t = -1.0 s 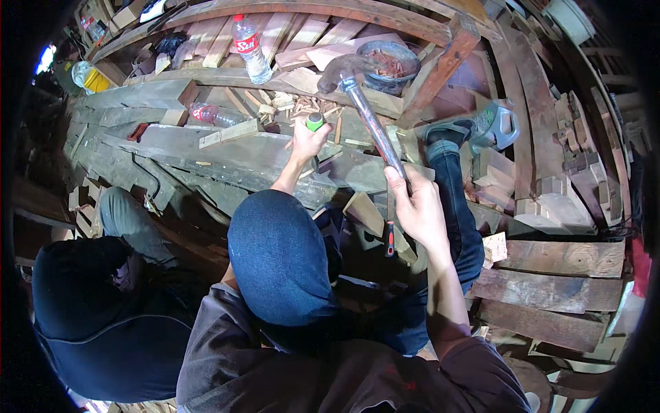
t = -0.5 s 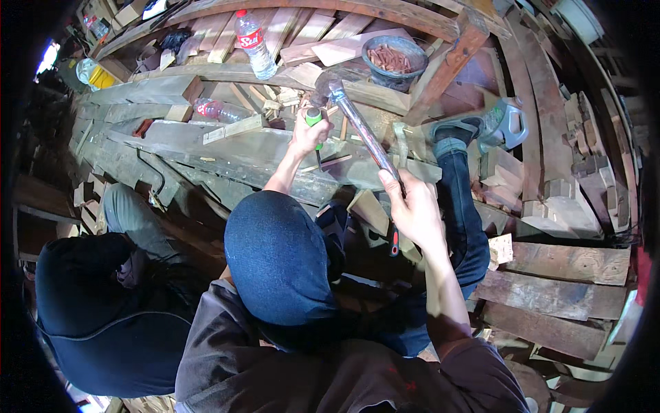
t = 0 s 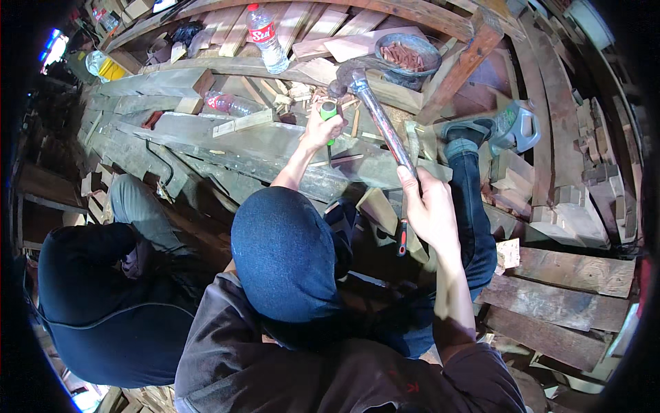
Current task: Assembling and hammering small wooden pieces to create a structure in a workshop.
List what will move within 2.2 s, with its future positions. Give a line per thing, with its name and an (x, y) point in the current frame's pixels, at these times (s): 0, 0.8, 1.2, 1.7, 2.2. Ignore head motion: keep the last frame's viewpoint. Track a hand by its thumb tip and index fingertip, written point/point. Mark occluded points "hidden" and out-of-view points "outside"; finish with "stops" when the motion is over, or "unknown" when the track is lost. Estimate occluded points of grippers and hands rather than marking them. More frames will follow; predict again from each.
metal-handled claw hammer: (379, 119) (357, 106) (354, 106) (356, 111) (363, 99)
right hand: (403, 169)/(413, 190) (390, 151)/(405, 166) (388, 151)/(405, 164) (392, 149)/(409, 164) (394, 150)/(408, 163)

